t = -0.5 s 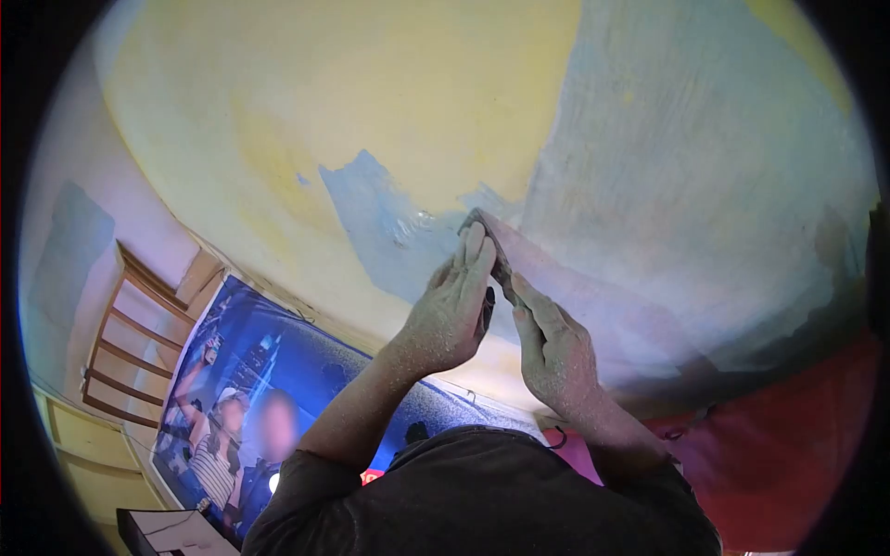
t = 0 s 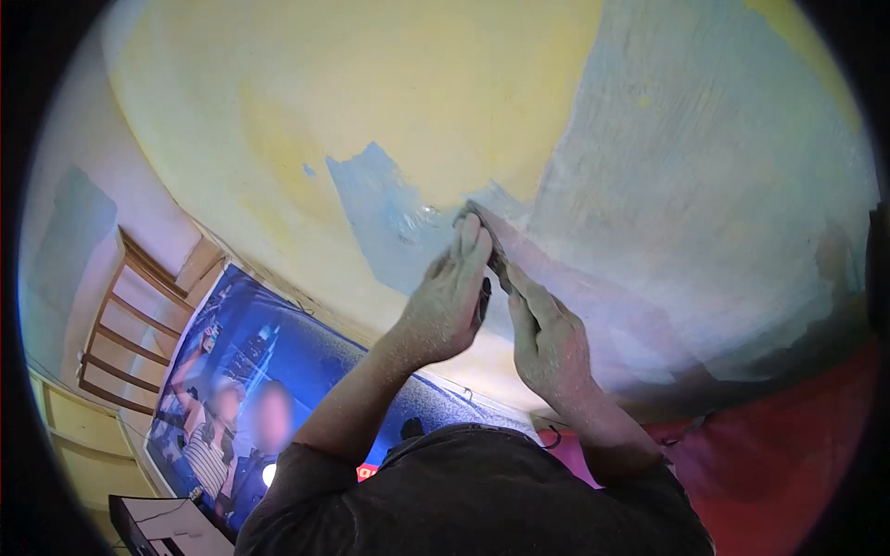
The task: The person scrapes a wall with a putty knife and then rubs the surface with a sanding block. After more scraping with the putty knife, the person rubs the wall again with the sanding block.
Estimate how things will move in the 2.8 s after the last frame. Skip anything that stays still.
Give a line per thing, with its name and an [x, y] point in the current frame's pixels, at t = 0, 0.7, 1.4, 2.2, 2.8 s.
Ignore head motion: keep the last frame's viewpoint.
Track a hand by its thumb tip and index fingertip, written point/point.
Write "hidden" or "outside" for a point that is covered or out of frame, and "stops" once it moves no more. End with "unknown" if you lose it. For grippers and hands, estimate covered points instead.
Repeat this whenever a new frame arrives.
metal putty knife: [494, 254] [489, 261] [479, 262] [473, 264] [461, 254]
left hand: [477, 289]/[479, 230] [469, 293]/[469, 236] [465, 291]/[460, 239] [462, 291]/[454, 239] [448, 284]/[441, 231]
right hand: [512, 303]/[513, 262] [507, 301]/[505, 266] [498, 298]/[494, 267] [493, 302]/[487, 269] [482, 291]/[481, 262]

